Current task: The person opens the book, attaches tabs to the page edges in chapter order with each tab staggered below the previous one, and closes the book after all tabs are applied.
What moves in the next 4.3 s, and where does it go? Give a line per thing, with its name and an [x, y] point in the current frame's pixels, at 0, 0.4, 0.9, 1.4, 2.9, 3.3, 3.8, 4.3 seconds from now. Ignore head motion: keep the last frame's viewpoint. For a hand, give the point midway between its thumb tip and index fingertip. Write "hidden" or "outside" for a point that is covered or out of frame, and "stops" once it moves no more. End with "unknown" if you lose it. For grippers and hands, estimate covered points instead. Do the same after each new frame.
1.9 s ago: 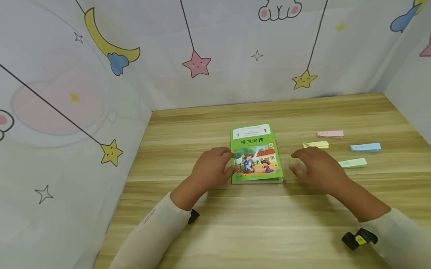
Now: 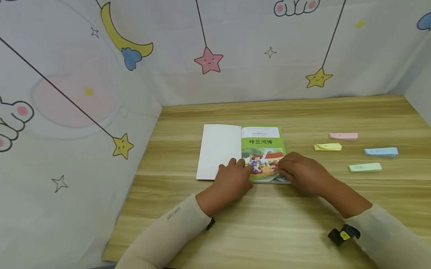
left hand: [247, 178] [241, 160] [231, 166] [243, 179] [241, 173] [235, 151] [240, 176] [242, 177]
right hand: [273, 172] [272, 162] [278, 167] [271, 164] [273, 165] [274, 173] [277, 176] [311, 137]

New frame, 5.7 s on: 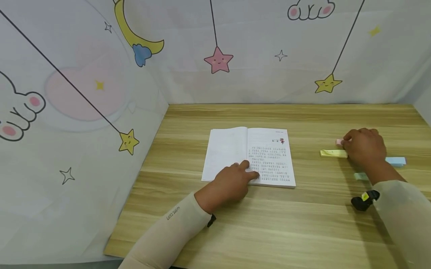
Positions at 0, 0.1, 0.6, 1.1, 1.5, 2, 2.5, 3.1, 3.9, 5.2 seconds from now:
pink sticky tab: [340, 142] [340, 142] [339, 142] [339, 142] [332, 139] [299, 130] [289, 129] [288, 129] [288, 129] [291, 132]
right hand: [336, 140] [336, 140] [336, 141] [334, 142] [325, 136] [293, 129] [283, 129] stops

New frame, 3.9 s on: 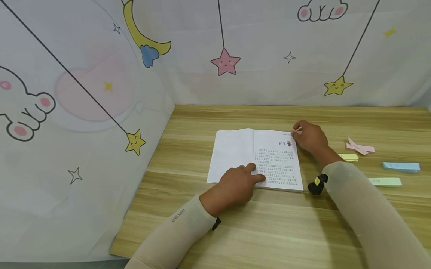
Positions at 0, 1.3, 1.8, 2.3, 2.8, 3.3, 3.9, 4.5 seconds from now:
pink sticky tab: [296, 132] [299, 136] [217, 131] stops
left hand: [253, 182] [253, 182] [256, 182] [258, 182] [257, 176] [249, 164] [254, 173] [240, 157]
right hand: [288, 132] [290, 132] [286, 179] [291, 183] [288, 173] [291, 181] [286, 173] [291, 181]

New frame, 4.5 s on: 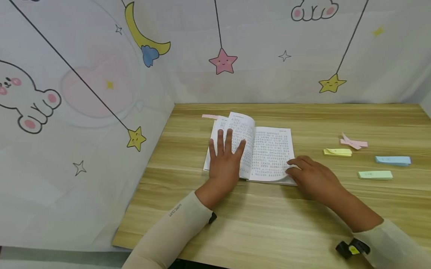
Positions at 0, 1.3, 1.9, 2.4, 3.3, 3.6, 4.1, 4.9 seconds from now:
left hand: [237, 153] [247, 172] [244, 149] [248, 173] [251, 173] [248, 160] [244, 165] [244, 148]
right hand: [286, 175] [284, 173] [284, 171] [285, 173] [283, 170] [281, 164] [285, 171] [283, 170]

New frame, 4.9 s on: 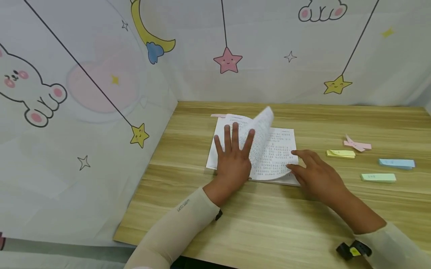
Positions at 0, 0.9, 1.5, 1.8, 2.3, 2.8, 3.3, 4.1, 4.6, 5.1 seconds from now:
left hand: [248, 148] [252, 153] [253, 174] [252, 165] [253, 170] [247, 146] [256, 174] [251, 169] [247, 146] [253, 175]

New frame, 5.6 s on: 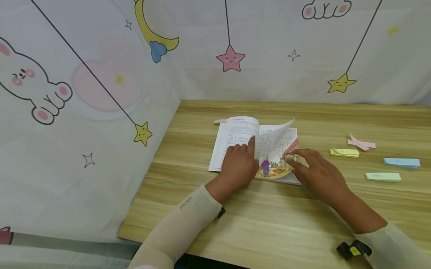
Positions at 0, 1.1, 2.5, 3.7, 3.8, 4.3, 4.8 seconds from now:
left hand: [250, 151] [246, 145] [251, 165] [251, 173] stops
right hand: [286, 166] [286, 167] [287, 171] [316, 155] [326, 148] [329, 150] [331, 151]

